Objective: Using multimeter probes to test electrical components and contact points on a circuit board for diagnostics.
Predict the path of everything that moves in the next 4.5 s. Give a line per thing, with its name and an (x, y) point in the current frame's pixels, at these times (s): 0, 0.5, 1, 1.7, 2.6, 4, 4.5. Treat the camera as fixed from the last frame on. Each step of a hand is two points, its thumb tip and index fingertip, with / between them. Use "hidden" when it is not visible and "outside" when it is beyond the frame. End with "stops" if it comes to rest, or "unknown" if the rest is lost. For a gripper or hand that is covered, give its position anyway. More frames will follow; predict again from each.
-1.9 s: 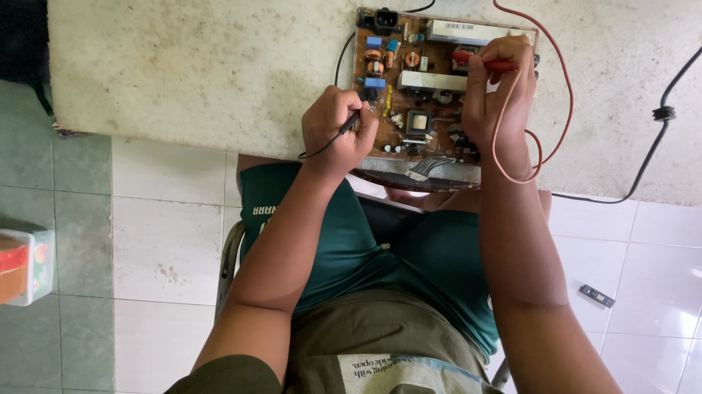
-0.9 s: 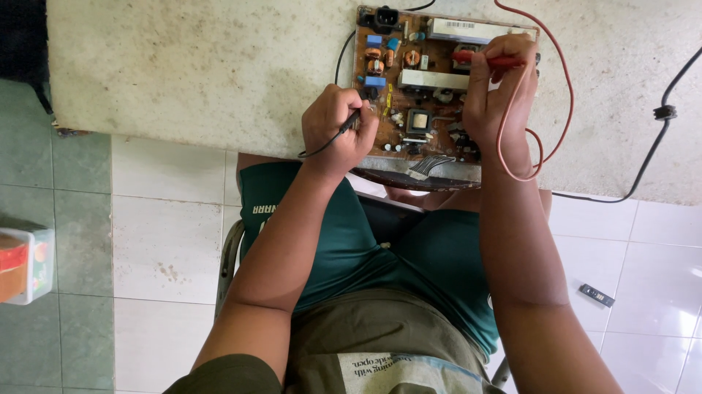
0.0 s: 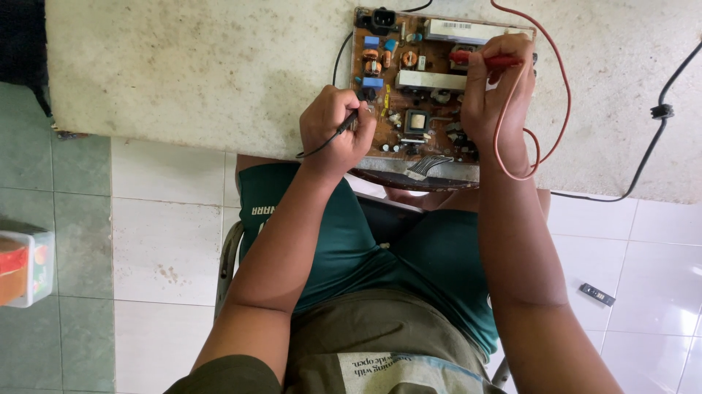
black multimeter probe: (348, 120) (347, 121) (312, 103) (266, 24) stops
red multimeter probe: (486, 59) (486, 60) (571, 76) (653, 79) (645, 114) stops
left hand: (363, 103)/(354, 108) (362, 104)/(355, 110) (324, 84)/(322, 90) (279, 18)/(273, 31) (320, 143)/(313, 135) (370, 159)/(355, 137) (383, 154)/(366, 138)
right hand: (481, 53)/(484, 57) (477, 53)/(486, 53) (580, 63)/(596, 69) (653, 81)/(664, 70) (532, 163)/(545, 133) (507, 177)/(541, 154) (532, 155)/(539, 151)

